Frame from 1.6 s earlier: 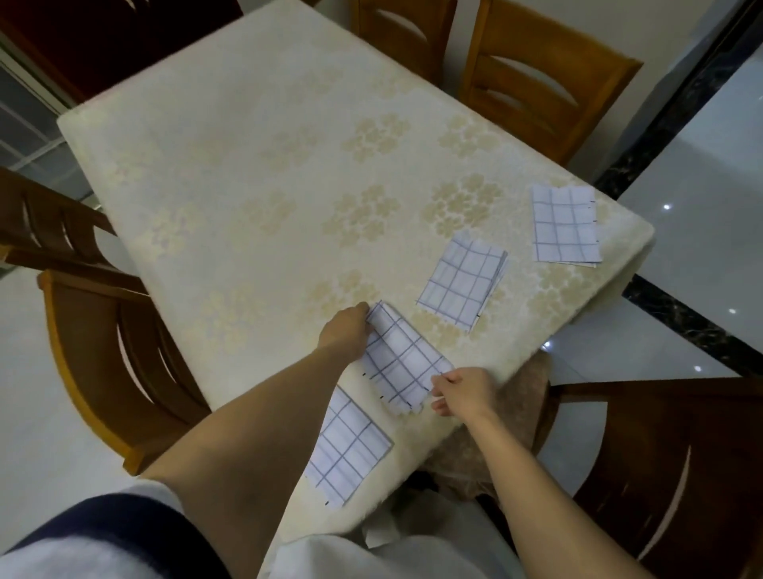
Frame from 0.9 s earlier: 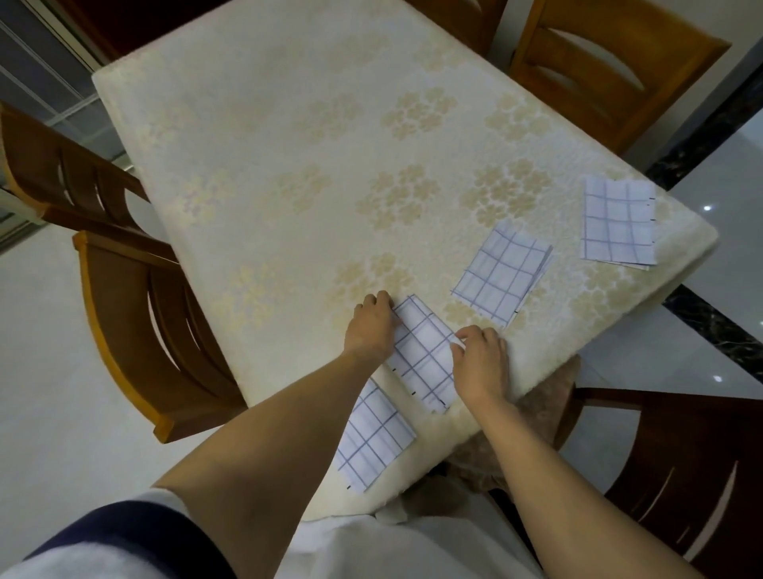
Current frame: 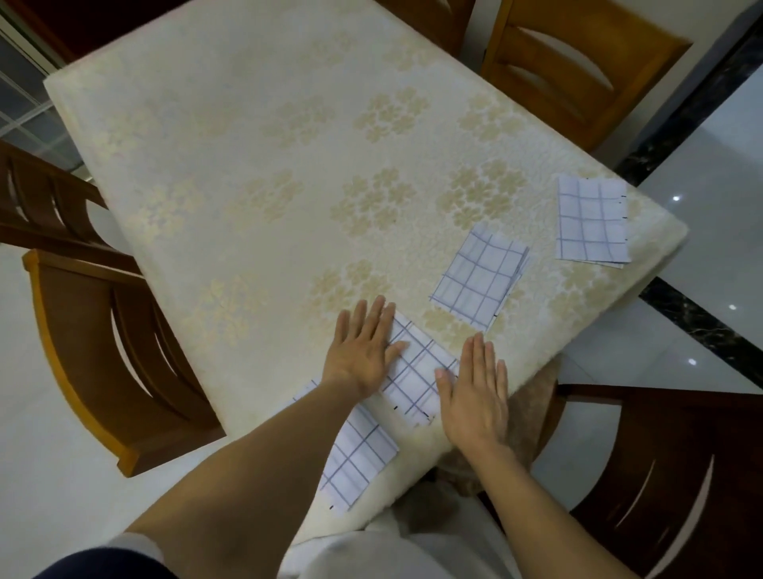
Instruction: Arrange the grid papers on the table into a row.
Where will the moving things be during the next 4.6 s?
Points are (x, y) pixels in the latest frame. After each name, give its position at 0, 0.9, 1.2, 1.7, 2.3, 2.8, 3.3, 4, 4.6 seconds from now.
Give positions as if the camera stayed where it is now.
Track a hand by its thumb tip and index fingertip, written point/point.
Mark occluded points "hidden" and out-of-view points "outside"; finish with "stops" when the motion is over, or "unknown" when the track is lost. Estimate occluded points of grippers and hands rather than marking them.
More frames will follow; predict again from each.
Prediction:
folded white grid paper: (479, 276) (465, 288) (474, 293) (485, 292) (464, 296) (474, 301) (483, 311) (475, 303) (475, 303)
left hand: (401, 340)/(387, 302) (477, 321)/(465, 341) (451, 282)/(441, 281) (450, 292)/(446, 267) (428, 293)/(429, 274) (470, 293)/(476, 263) (473, 287)/(471, 245) (479, 395)/(466, 379) outside/(727, 402)
right hand: (443, 367)/(475, 339) (487, 273)/(486, 269) (500, 280)/(499, 269) (478, 304)/(497, 280) (464, 300)/(488, 273) (473, 307)/(502, 281) (498, 313)/(531, 287) (591, 477)/(584, 466) outside

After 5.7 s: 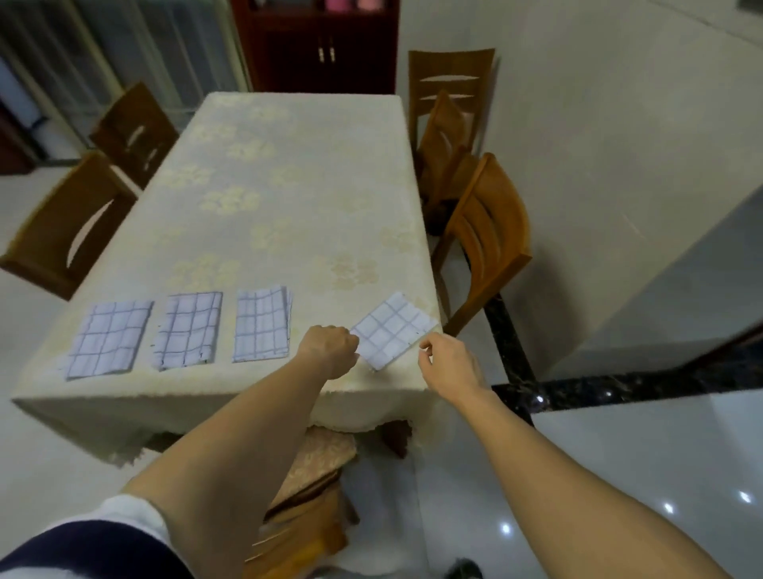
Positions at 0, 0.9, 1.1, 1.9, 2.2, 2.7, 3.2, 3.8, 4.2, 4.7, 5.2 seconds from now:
folded white grid paper: (392, 331) (384, 336) (382, 332) (330, 320) (331, 321) (331, 316) (330, 320) (325, 322) (328, 318) stops
left hand: (356, 347)/(344, 344) (347, 333)/(340, 327) (344, 323)/(340, 323) (315, 336)/(300, 334) (311, 343)/(291, 337) (331, 323)/(300, 316) (335, 320)/(298, 326) (324, 331)/(291, 344) (327, 326)/(297, 327) (331, 320)/(300, 327) (330, 335)/(297, 338)
right hand: (422, 348)/(422, 344) (390, 303)/(388, 295) (367, 306)/(363, 295) (316, 282)/(312, 281) (320, 285)/(313, 277) (322, 314)/(294, 311) (323, 308)/(300, 290) (325, 307)/(307, 289) (313, 314)/(288, 308) (323, 317)/(299, 310) (326, 302)/(306, 286)

